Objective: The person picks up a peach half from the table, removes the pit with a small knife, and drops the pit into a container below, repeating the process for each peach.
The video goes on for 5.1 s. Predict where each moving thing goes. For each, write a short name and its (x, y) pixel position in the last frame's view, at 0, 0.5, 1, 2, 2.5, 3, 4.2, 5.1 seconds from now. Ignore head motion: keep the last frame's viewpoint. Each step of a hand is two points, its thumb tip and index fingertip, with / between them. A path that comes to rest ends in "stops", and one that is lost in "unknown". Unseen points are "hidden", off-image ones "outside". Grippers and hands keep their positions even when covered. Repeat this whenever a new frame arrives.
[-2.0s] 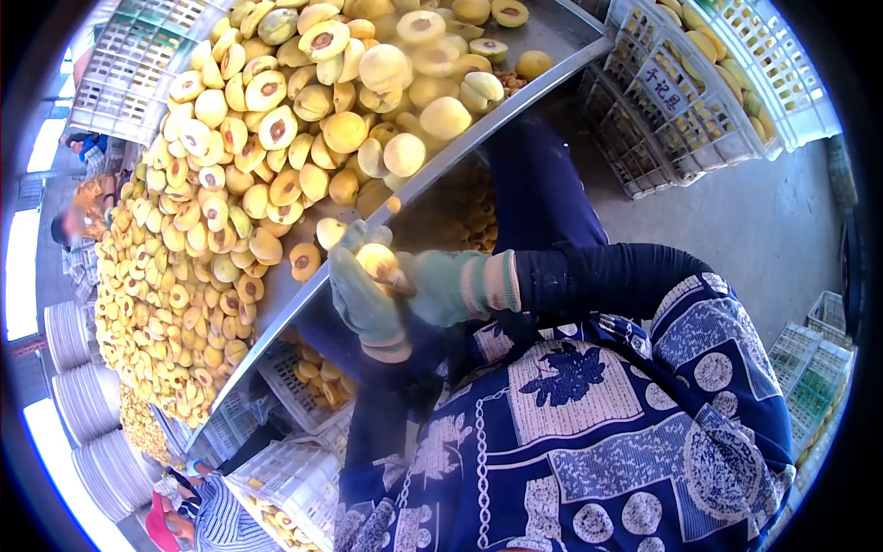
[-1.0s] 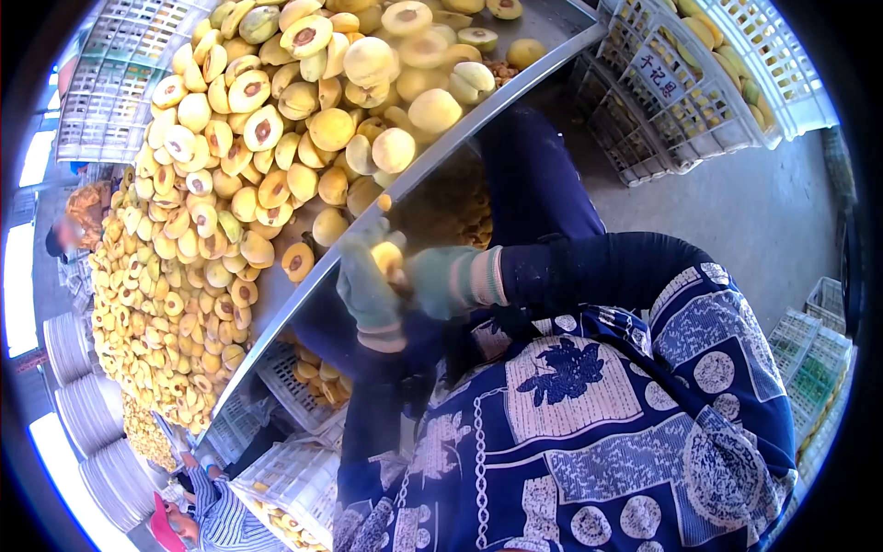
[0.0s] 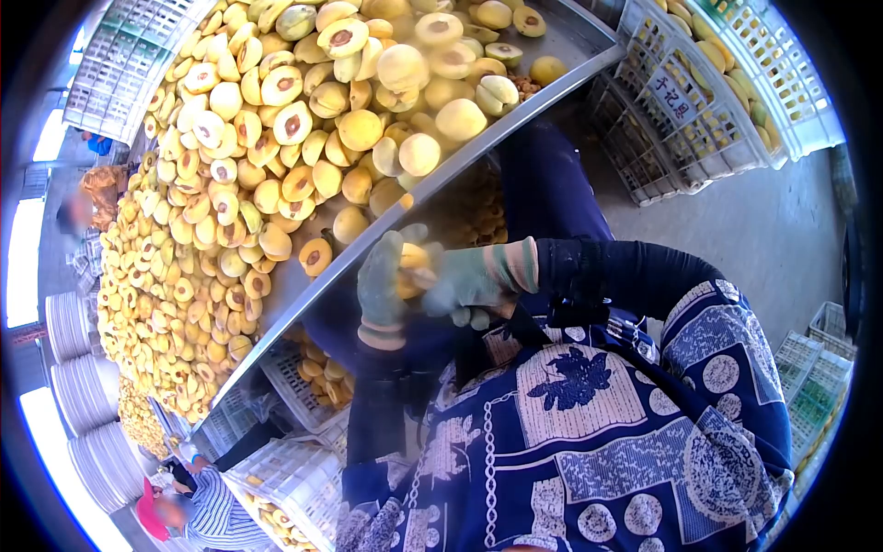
small pitting knife: (426, 279) (428, 308) (405, 262) (383, 209) (390, 252) (388, 266) (411, 248) (418, 261)
yellow peach half: (410, 268) (395, 261) (328, 287) hidden hidden hidden hidden hidden
yellow peach half: (316, 257) (316, 257) (316, 257) (348, 233) (350, 255) (362, 258) (335, 265) hidden
peach pit: hidden hidden hidden hidden (349, 256) (362, 259) (394, 234) hidden
left hand: (388, 234)/(418, 231) (365, 250)/(371, 221) (299, 269)/(313, 244) (351, 229)/(334, 203) (312, 252)/(326, 211) (315, 251)/(336, 218) (321, 254)/(305, 231) (278, 290)/(254, 294)
right hand: (430, 311)/(438, 310) (392, 294)/(404, 316) (383, 272)/(389, 295) (363, 225)/(370, 228) (381, 273)/(375, 238) (382, 293)/(385, 289) (408, 260)/(409, 292) (409, 284)/(424, 291)

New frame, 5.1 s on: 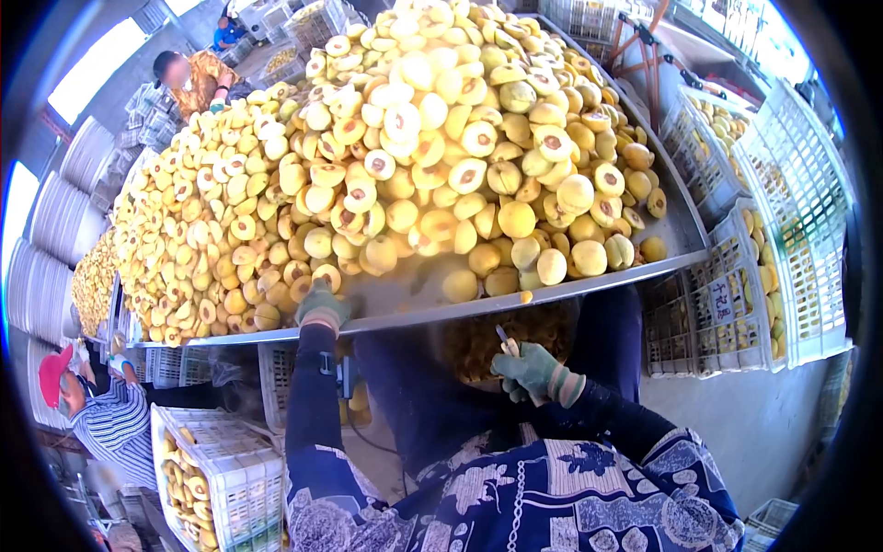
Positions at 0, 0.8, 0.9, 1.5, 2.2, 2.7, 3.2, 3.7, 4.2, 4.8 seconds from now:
small pitting knife: (509, 345) (509, 348) (507, 347) (508, 339) (503, 310) (518, 328) stops
yellow peach half: (326, 279) (291, 368) hidden hidden hidden hidden hidden hidden hidden hidden
yellow peach half: hidden hidden hidden hidden (478, 299) (498, 317) (510, 329) (508, 323) (514, 315) hidden
left hand: (353, 295)/(320, 282) (263, 350)/(268, 337) (272, 334)/(272, 326) (394, 206)/(375, 190) (442, 267)/(476, 251) (479, 290)/(496, 275) (503, 296)/(525, 297) (498, 285)/(520, 290) (505, 288)/(518, 279) (305, 318)/(301, 311)
right hand: (495, 360)/(498, 371) (496, 359)/(501, 370) (492, 360)/(499, 370) (494, 352)/(498, 362) (489, 326)/(494, 305) (508, 351)/(507, 346) (514, 359)/(517, 358) (521, 359)/(525, 371) (514, 344)/(515, 369) (512, 336)/(506, 348)

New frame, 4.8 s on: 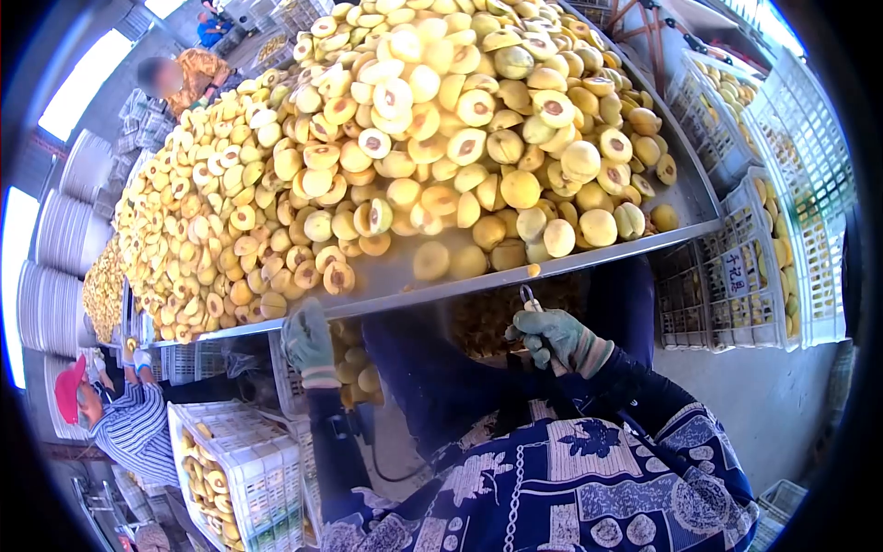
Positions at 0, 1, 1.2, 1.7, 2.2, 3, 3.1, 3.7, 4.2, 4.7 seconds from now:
small pitting knife: (531, 305) (538, 263) (547, 266) (523, 290) (507, 301) (511, 317) (511, 318) (532, 319) (528, 305) (526, 312)
yellow peach half: hidden hidden hidden (505, 274) (495, 287) (495, 295) (494, 296) (517, 290) (359, 308) hidden
peach pit: hidden hidden hidden (507, 275) (495, 290) (494, 298) (494, 299) (517, 297) (538, 299) hidden
left hand: (309, 305)/(305, 297) (518, 269)/(512, 244) (524, 258)/(531, 244) (475, 250)/(493, 227) (472, 270)/(469, 240) (469, 265)/(485, 254) (470, 266)/(483, 254) (496, 260)/(502, 241) (342, 288)/(339, 274) (388, 227)/(364, 203)
right hand: (520, 312)/(515, 325) (530, 281)/(529, 270) (535, 278)/(535, 268) (514, 298)/(517, 281) (490, 306)/(490, 279) (501, 342)/(499, 345) (501, 350)/(504, 353) (527, 328)/(525, 355) (522, 316)/(520, 333) (512, 326)/(511, 341)

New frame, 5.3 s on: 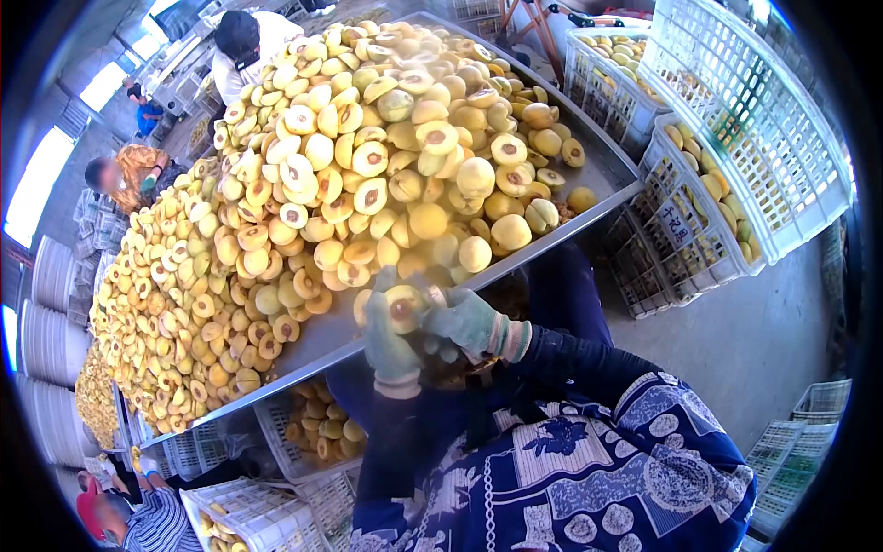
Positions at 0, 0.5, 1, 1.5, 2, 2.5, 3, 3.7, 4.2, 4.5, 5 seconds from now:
small pitting knife: (437, 298) (437, 327) (433, 341) (430, 353) (433, 351) (443, 353) (445, 359) (441, 346) (454, 330) (468, 323) (488, 314)
yellow peach half: (402, 309) (410, 317) (408, 331) (408, 341) (410, 338) (425, 336) (430, 340) (429, 330) (344, 358) hidden hidden
peach pit: (400, 310) (409, 322) (406, 336) (408, 345) (412, 342) (425, 340) (429, 345) (428, 335) (445, 319) (463, 313) hidden
left hand: (370, 300)/(386, 274) (380, 305)/(389, 284) (369, 319)/(388, 290) (371, 327)/(387, 302) (377, 326)/(390, 300) (397, 326)/(410, 302) (401, 320)/(419, 302) (408, 305)/(423, 290) (326, 337)/(321, 323) (340, 328)/(322, 314) (408, 271)/(384, 254)
right hand: (416, 309)/(417, 317) (428, 339)/(426, 329) (425, 358)/(431, 365) (430, 371)/(433, 378) (434, 373)/(437, 379) (434, 372)/(437, 373) (442, 376)/(444, 394) (441, 354)/(439, 381) (446, 338)/(447, 360) (459, 339)/(465, 350) (488, 328)/(497, 346)

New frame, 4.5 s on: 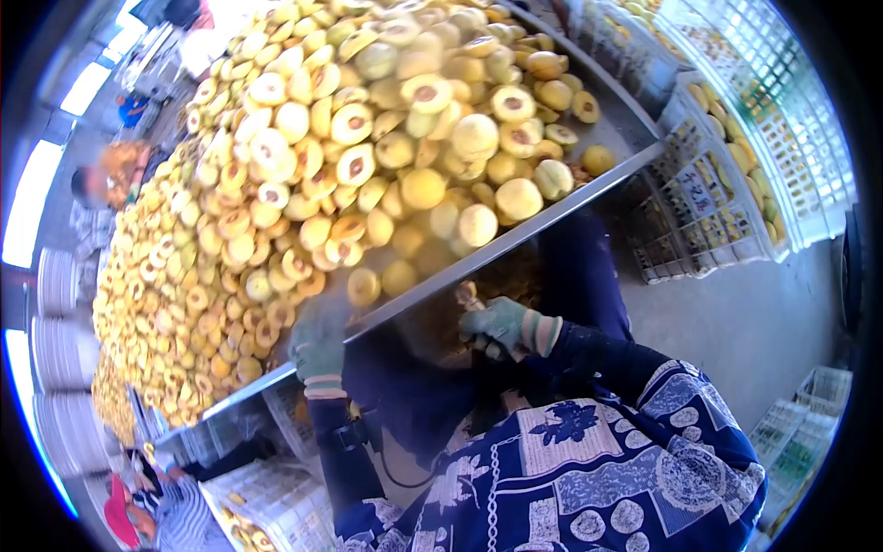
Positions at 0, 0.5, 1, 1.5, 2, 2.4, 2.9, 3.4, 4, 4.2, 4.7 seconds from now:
small pitting knife: (472, 302) (494, 294) (542, 282) (549, 277) (547, 258) hidden hidden hidden (414, 314) (429, 319) (453, 312)
yellow peach half: hidden (373, 263) (614, 144) stops
greenish peach half: hidden hidden hidden hidden (483, 195) (471, 263) (401, 289) (350, 307) (387, 318) (401, 318) (430, 309)
greenish peach half: hidden hidden hidden hidden hidden hidden hidden (384, 255) (389, 270) stops
left hand: (334, 314)/(314, 299) (401, 251)/(373, 232) (622, 140)/(606, 119) (589, 188)/(585, 161) (479, 174)/(461, 138) (458, 231)/(452, 197) (394, 279)/(385, 254) (325, 293)/(349, 267) (355, 295)/(386, 268) (389, 294)/(402, 272) (402, 285)/(425, 263)
right hand: (463, 321)/(470, 331) (494, 310)/(504, 329) (542, 288)/(538, 305) (550, 292)/(544, 306) (533, 266)/(528, 277) (493, 232)/(468, 252) (406, 255)/(400, 277) (375, 275)/(388, 261) (408, 326)/(423, 309) (426, 333)/(429, 315) (448, 335)/(443, 338)

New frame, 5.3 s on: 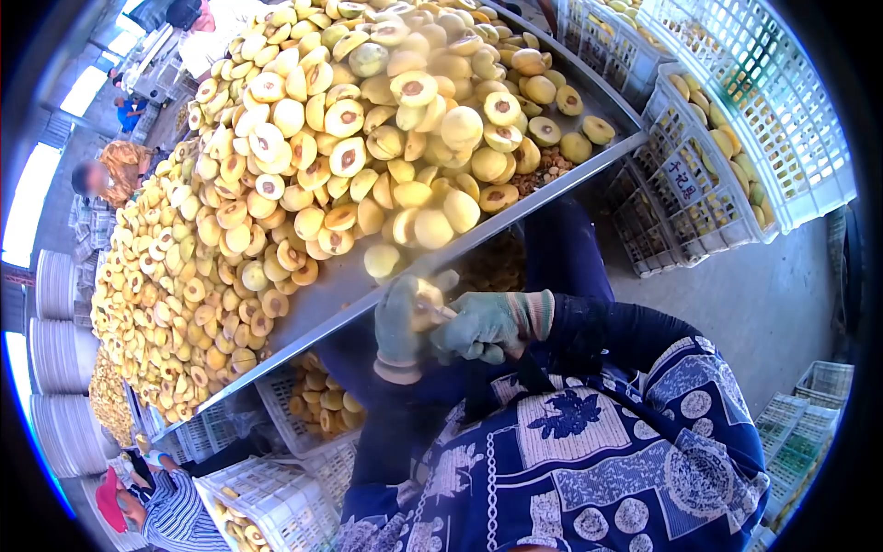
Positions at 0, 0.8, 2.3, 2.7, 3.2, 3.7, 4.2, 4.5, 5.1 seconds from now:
small pitting knife: (444, 313) (445, 299) (428, 292) (432, 294) (432, 300) (443, 305) (435, 293) (397, 303) (408, 317)
greenish peach half: (428, 301) (275, 357) hidden hidden hidden hidden hidden hidden hidden
greenish peach half: (382, 261) (382, 261) (400, 285) (410, 291) (417, 285) (287, 344) hidden hidden hidden
yellow peach half: (335, 240) (335, 240) (335, 240) (335, 240) (335, 240) (335, 240) (331, 247) (357, 300) (382, 301)
peach pit: hidden hidden (404, 283) (411, 292) (419, 294) (437, 288) hidden hidden hidden
left hand: (412, 282)/(422, 261) (284, 333)/(264, 328) (361, 265)/(392, 246) (380, 261)/(407, 254) (407, 265)/(416, 266) (295, 326)/(284, 323) (324, 245)/(325, 245) (341, 292)/(347, 271) (370, 296)/(356, 273)
right hand: (440, 339)/(447, 354) (433, 315)/(438, 336) (421, 308)/(427, 285) (440, 312)/(440, 305) (422, 316)/(434, 340) (434, 319)/(452, 343) (422, 308)/(437, 316) (386, 316)/(392, 312) (402, 334)/(402, 325)

